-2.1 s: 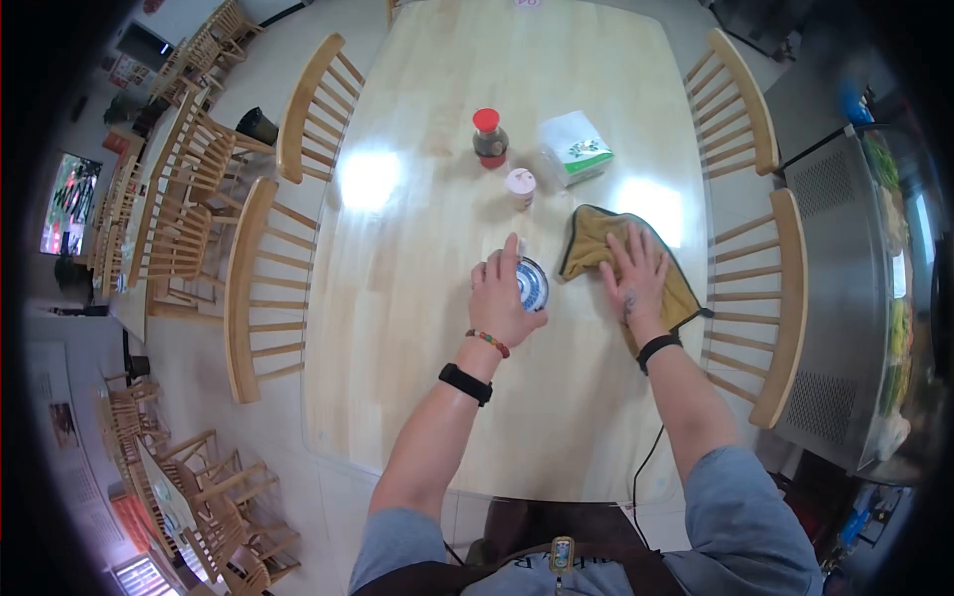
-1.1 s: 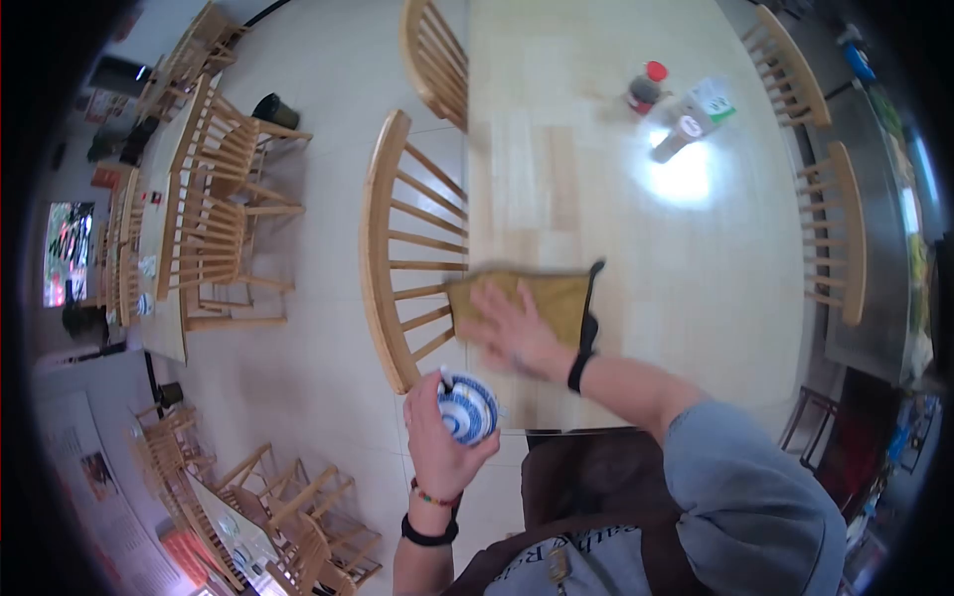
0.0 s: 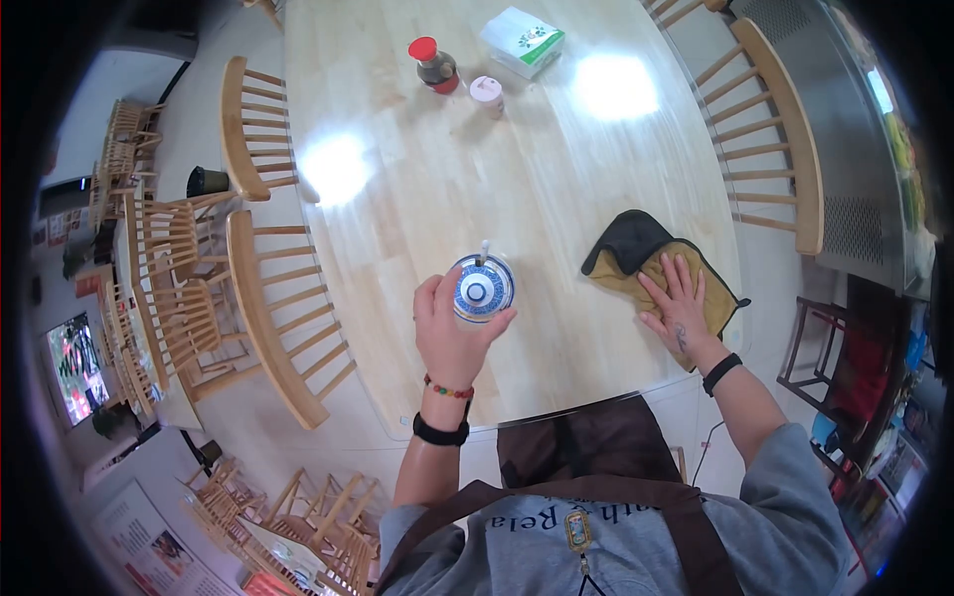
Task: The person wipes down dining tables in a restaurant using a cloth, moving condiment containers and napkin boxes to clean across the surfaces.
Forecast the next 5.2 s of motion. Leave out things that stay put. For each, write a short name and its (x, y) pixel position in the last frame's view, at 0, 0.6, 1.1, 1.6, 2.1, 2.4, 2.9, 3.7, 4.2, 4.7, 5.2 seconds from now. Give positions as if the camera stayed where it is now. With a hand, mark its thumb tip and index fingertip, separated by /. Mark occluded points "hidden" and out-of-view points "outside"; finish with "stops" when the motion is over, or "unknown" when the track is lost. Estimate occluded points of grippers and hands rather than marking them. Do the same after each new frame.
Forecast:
blue and white ceramic pot lid: (480, 289) (478, 289) (478, 289) (478, 289) (478, 289) (481, 288) (478, 361) (478, 286) (484, 288) (486, 302) (486, 302)
white paper napkin: hidden (522, 39) (593, 25) (618, 375) (594, 398) (599, 352) (493, 335) (552, 295) (561, 291) (539, 278) (519, 299)
left hand: (504, 310)/(465, 274) (542, 55)/(506, 26) (579, 36)/(585, 31) (612, 338)/(595, 310) (547, 349)/(523, 321) (485, 301)/(479, 281) (492, 369)/(482, 344) (477, 296)/(473, 278) (489, 308)/(489, 264) (506, 330)/(481, 266) (512, 328)/(481, 266)
right hand: (643, 315)/(642, 276) (642, 319)/(641, 279) (663, 305)/(662, 266) (611, 345)/(591, 345) (578, 362)/(568, 361) (599, 329)/(595, 325) (518, 369)/(507, 359) (558, 285)/(554, 274) (564, 290)/(563, 276) (543, 270)/(537, 261) (531, 308)/(527, 292)

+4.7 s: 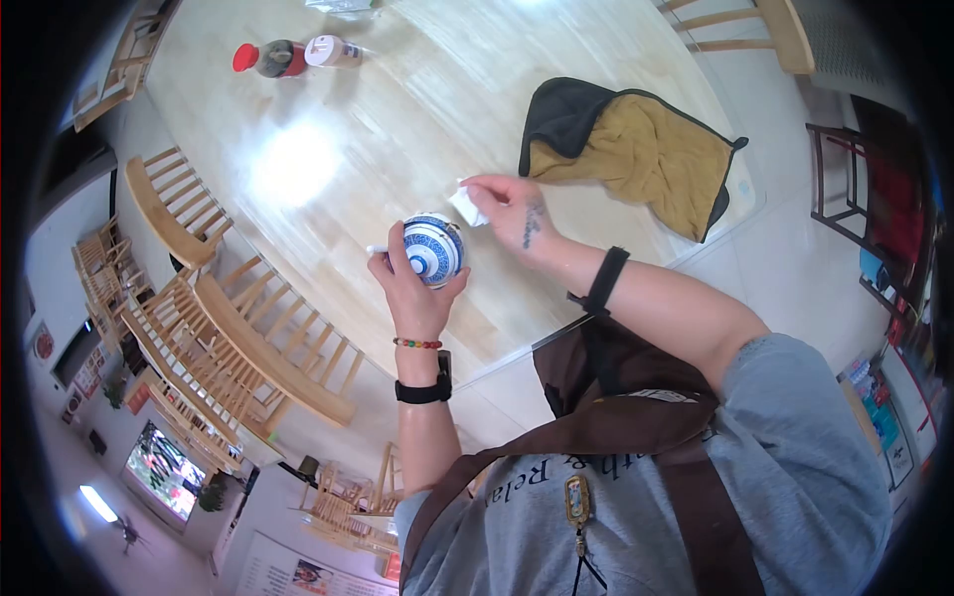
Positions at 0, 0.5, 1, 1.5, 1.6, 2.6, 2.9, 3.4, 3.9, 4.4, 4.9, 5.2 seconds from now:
yellow and black cleaning cloth: (634, 149) (634, 149) (634, 149) (634, 149) (634, 149) (433, 305) (402, 322) (494, 289) (490, 272) (476, 333) (400, 272) (351, 229)
white paper napkin: (470, 204) (452, 238) (449, 208) (493, 291) (483, 314) (498, 421) (502, 401) (545, 404) (579, 406) hidden hidden hidden
left hand: (459, 273)/(396, 224) (464, 268)/(397, 224) (454, 277)/(396, 217) (494, 343)/(458, 294) (488, 340)/(457, 300) (492, 422)/(493, 418) (499, 404)/(499, 405) (556, 316)/(555, 311) (583, 410)/(583, 409) (581, 449)/(578, 446) (424, 456)/(421, 451) (391, 463)/(391, 459)
right hand: (468, 194)/(461, 186) (470, 242)/(458, 227) (462, 218)/(448, 210) (501, 280)/(480, 267) (488, 304)/(469, 293) (411, 354)/(385, 324) (402, 362)/(371, 359) (511, 338)/(473, 332) (512, 327)/(471, 322) (462, 396)/(428, 390) (338, 326)/(332, 296) (307, 303)/(293, 273)

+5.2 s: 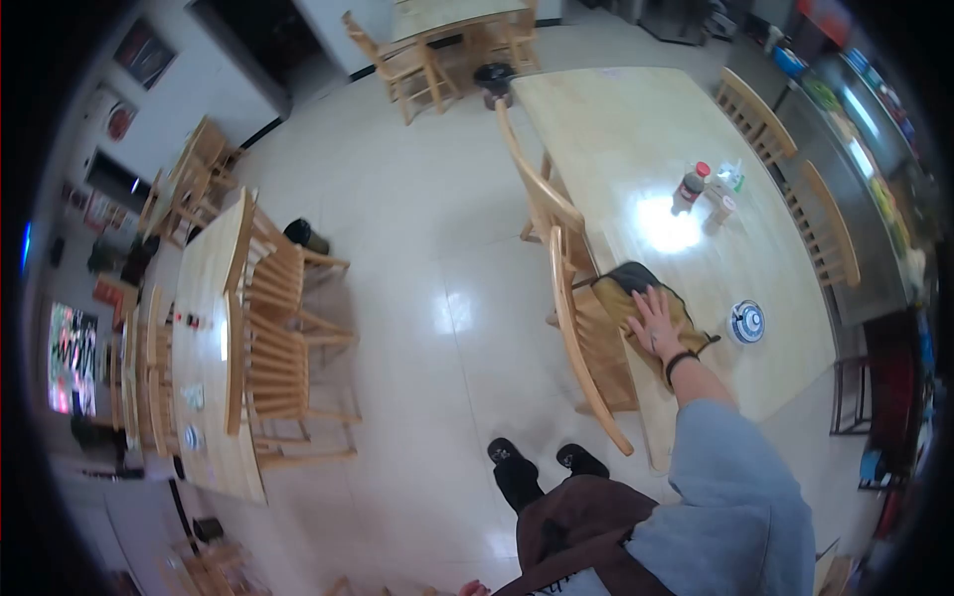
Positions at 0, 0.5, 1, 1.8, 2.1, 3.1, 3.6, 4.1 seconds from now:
yellow and black cleaning cloth: (647, 310) (658, 325) (676, 386) (730, 416) (739, 520) (607, 182) stops
left hand: (476, 577)/(473, 574) (386, 397)/(385, 398) (386, 210)/(390, 209) (410, 203)/(415, 201) (490, 265)/(501, 267) (466, 120)/(485, 124) unknown
right hand: (631, 325)/(638, 296) (629, 294)/(661, 282) (688, 362)/(692, 343) (750, 404)/(758, 389) (751, 532)/(764, 515) (686, 119)/(701, 138) unknown

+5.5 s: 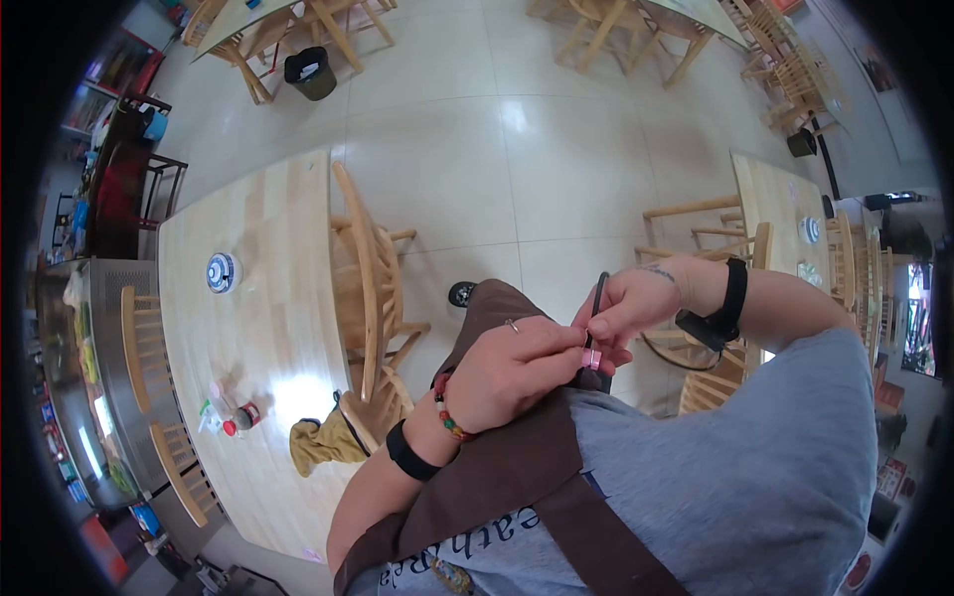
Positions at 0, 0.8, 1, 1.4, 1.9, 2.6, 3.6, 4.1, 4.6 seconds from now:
left hand: (561, 372)/(584, 359) (561, 373)/(589, 359) (505, 360)/(555, 348) (537, 394)/(562, 388) (553, 413)/(568, 405) (586, 433)/(594, 428) (459, 384)/(467, 331) (573, 426)/(614, 352) (412, 572)/(404, 566)
right hand: (583, 328)/(585, 360) (602, 356)/(588, 353) (611, 355)/(613, 342) (615, 374)/(633, 349) (608, 408)/(631, 385) (648, 429)/(659, 416) unknown

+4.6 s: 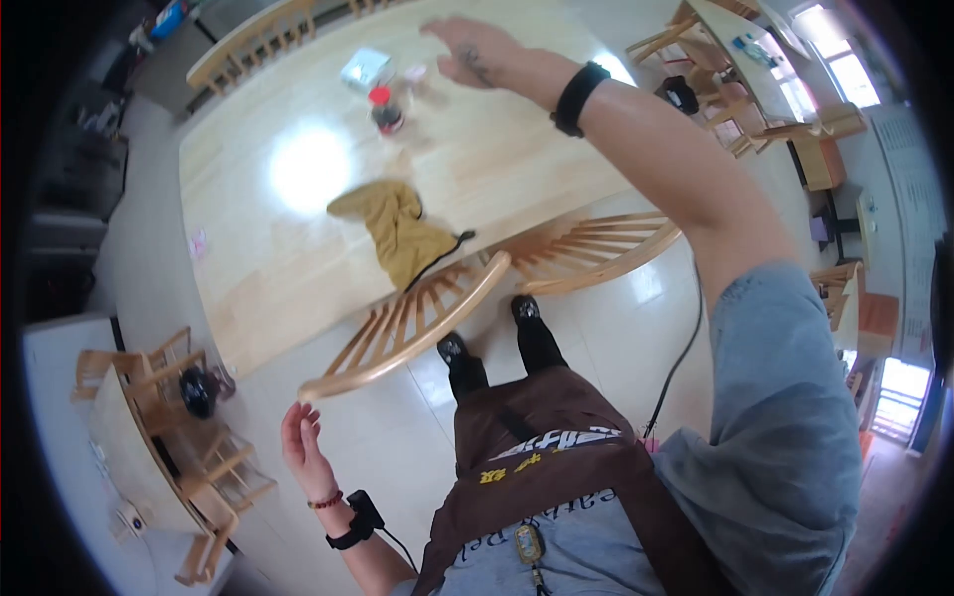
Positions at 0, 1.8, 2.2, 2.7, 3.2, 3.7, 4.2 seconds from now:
left hand: (308, 421)/(302, 403) (219, 491)/(207, 473) (362, 589)/(350, 575) (376, 595)/(360, 587) outside/(352, 593) outside outside
right hand: (438, 84)/(418, 52) (338, 586)/(345, 583) (361, 577)/(364, 568) (365, 588)/(370, 573) (362, 586)/(359, 578) outside outside

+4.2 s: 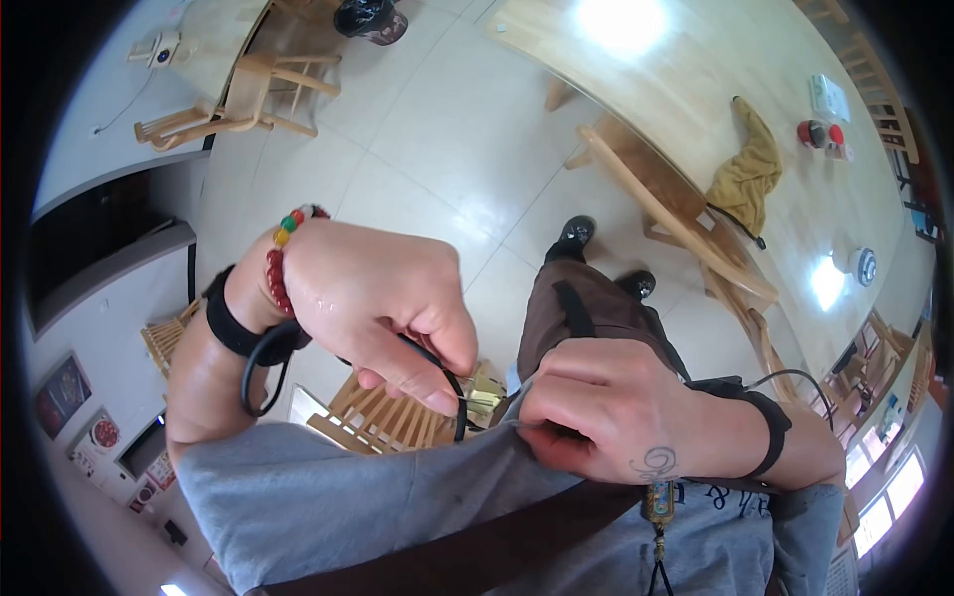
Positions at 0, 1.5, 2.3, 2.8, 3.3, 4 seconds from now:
yellow and black cleaning cloth: (747, 173) (747, 173) (747, 173) (747, 173) (760, 157) (608, 21)
left hand: (447, 410)/(403, 386) (476, 401)/(418, 385) (477, 431)/(424, 407) (490, 105)/(493, 88) outside (440, 88)/(446, 80)
right hand: (535, 427)/(547, 424) (535, 411)/(536, 399) (523, 416)/(522, 406) (797, 156)/(795, 117) (725, 192)/(745, 136) (595, 76)/(600, 15)

